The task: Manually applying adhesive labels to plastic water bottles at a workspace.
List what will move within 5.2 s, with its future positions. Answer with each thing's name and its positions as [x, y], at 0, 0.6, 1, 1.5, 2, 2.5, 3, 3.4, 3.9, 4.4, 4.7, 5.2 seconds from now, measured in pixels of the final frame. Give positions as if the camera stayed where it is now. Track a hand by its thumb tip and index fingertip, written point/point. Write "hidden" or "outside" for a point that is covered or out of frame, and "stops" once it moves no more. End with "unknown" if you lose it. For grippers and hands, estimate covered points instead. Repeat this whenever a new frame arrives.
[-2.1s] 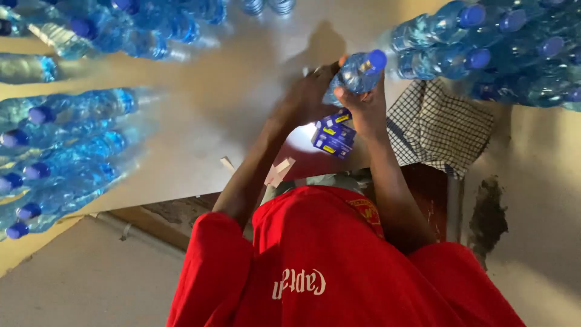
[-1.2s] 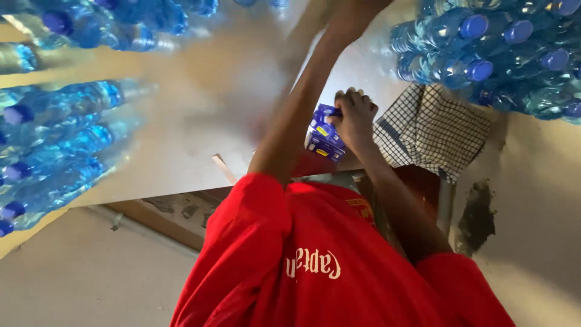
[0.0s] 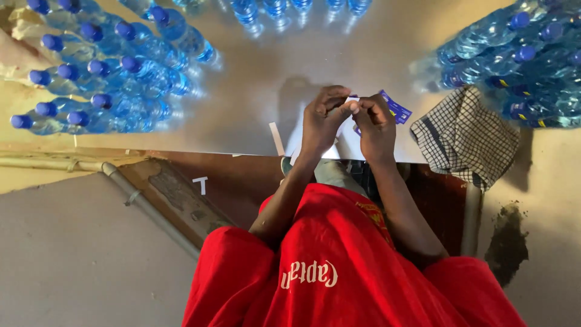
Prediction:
blue-capped water bottle: hidden hidden hidden hidden [247, 4] [303, 70] [301, 73] [299, 71] [297, 76] [327, 71] [357, 64] [435, 41]
blue and yellow label: [352, 102] [333, 126] [316, 121] [298, 81] [333, 91] [309, 104] [306, 99] [304, 98] [299, 97] [328, 102] [348, 100] hidden
left hand: [357, 103]/[348, 89] [320, 136]/[315, 117] [295, 120]/[300, 117] [307, 108]/[302, 99] [263, 11]/[250, 4] [301, 91]/[294, 97] [297, 91]/[295, 97] [296, 88]/[296, 94] [284, 96]/[298, 93] [313, 89]/[314, 88] [347, 97]/[335, 76] [429, 49]/[438, 20]
right hand: [353, 104]/[353, 109] [343, 120]/[344, 120] [326, 125]/[326, 119] [307, 95]/[317, 91] [349, 79]/[345, 78] [317, 91]/[324, 85] [316, 89]/[324, 84] [312, 89]/[318, 82] [311, 70]/[304, 76] [321, 60]/[320, 63] [360, 51]/[356, 51] [439, 54]/[466, 33]

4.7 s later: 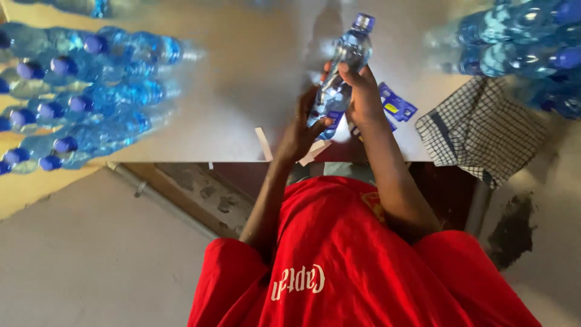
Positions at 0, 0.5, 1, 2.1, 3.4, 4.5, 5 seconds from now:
blue-capped water bottle: [341, 77] [452, 23] hidden hidden hidden hidden hidden
blue-capped water bottle: hidden hidden hidden hidden hidden [254, 76] [253, 93]
blue and yellow label: hidden [418, 99] [386, 93] [365, 145] [210, 179] [281, 114] [260, 118]
left hand: [329, 122]/[316, 89] [442, 37]/outside outside [362, 127]/[357, 111] [204, 161]/[208, 157] [263, 79]/[254, 87] [260, 118]/[262, 119]
right hand: [342, 68]/[340, 58] [447, 63]/[488, 33] [381, 101]/[391, 94] [371, 141]/[374, 136] [314, 169]/[311, 164] [291, 111]/[296, 94] [271, 110]/[279, 97]

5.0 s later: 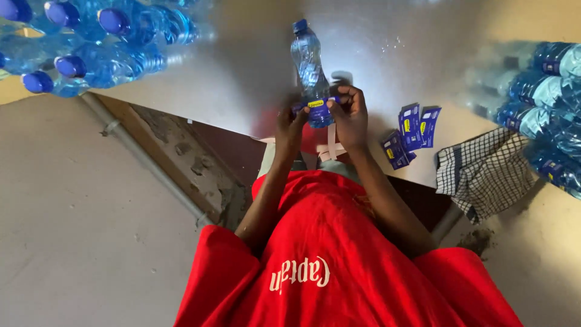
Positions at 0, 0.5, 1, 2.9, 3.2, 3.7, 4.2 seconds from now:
blue-capped water bottle: [310, 73] [306, 70] [313, 84] hidden hidden hidden hidden
blue and yellow label: hidden hidden hidden [429, 114] [445, 120] [444, 166] [383, 178]
left hand: [310, 104]/[306, 103] [310, 100]/[310, 99] [296, 104]/[310, 105] unknown
right hand: [326, 99]/[339, 88] [327, 94]/[334, 86] [326, 113]/[322, 98] [423, 121]/[444, 113] [459, 119]/[450, 112] [459, 169]/[463, 163] [405, 183]/[400, 175]

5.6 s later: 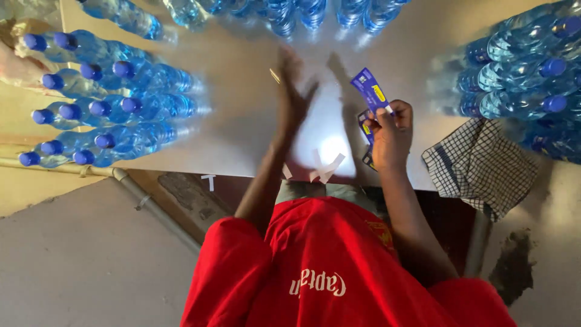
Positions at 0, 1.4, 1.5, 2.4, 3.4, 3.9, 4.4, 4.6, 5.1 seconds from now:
blue-capped water bottle: hidden [303, 105] [303, 105] [310, 110] [462, 13] hidden hidden hidden hidden
blue and yellow label: [372, 91] [310, 129] [310, 130] [315, 135] hidden hidden hidden hidden hidden
blue and yellow label: hidden [397, 132] [397, 132] [397, 132] [397, 132] [404, 125] [391, 108] [352, 123] [312, 140]
left hand: [320, 76]/[288, 50] [301, 129]/[301, 128] [300, 128]/[301, 127] [305, 126]/[307, 122] [452, 32]/outside unknown
right hand: [377, 107]/[386, 107] [316, 125]/[324, 113] [317, 125]/[324, 115] [329, 129]/[330, 120] [429, 97]/[436, 88] [408, 117]/[416, 117] [411, 117]/[404, 118] [365, 126]/[361, 129] [325, 150]/[325, 157]

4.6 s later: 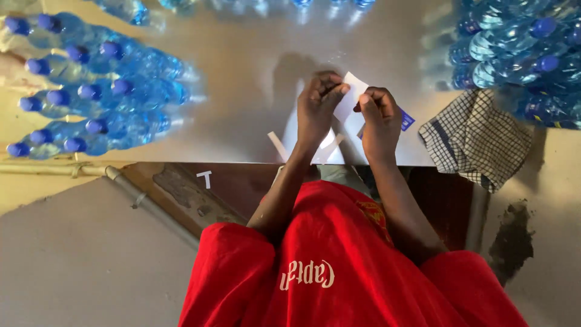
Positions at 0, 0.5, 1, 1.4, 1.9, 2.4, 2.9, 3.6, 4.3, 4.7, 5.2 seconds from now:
blue-capped water bottle: [150, 92] [150, 92] [150, 92] [150, 92] [150, 92] [255, 120] [255, 116] [254, 116] [258, 118] [301, 104] [449, 28]
blue and yellow label: [350, 95] [312, 113] [303, 133] [196, 125] [267, 124] [279, 153] [275, 144] [272, 141] [275, 137] [312, 134] hidden
left hand: [350, 87]/[343, 75] [273, 115]/[272, 115] [292, 139]/[294, 134] [196, 140]/[188, 132] [187, 106]/[147, 114] [265, 113]/[251, 116] [263, 141]/[263, 145] [257, 136]/[260, 143] [260, 134]/[261, 131] [309, 135]/[298, 106] [446, 39]/[437, 9]
right hand: [364, 95]/[360, 100] [326, 119]/[326, 127] [302, 136]/[301, 126] [276, 161]/[273, 150] [273, 138]/[283, 131] [281, 147]/[283, 142] [275, 134]/[276, 130] [274, 129]/[279, 121] [271, 146]/[267, 136] [311, 143]/[305, 120] [414, 98]/[418, 86]

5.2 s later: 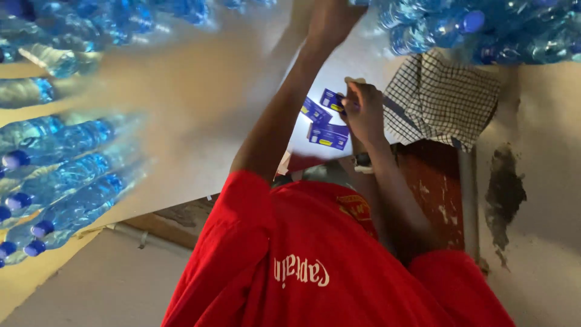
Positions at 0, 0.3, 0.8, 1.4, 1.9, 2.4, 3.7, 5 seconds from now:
blue and yellow label: [334, 101] [333, 98] [344, 88] [337, 91] [332, 89] stops
blue and yellow label: hidden hidden hidden [332, 131] [250, 167] [206, 218] [196, 204] [214, 189]
right hand: [341, 97]/[345, 78] [331, 103]/[340, 86] [338, 103]/[352, 80] [326, 119]/[335, 97] [251, 180]/[259, 173] [213, 207]/[220, 206] [194, 208]/[195, 189] [217, 189]/[219, 176]

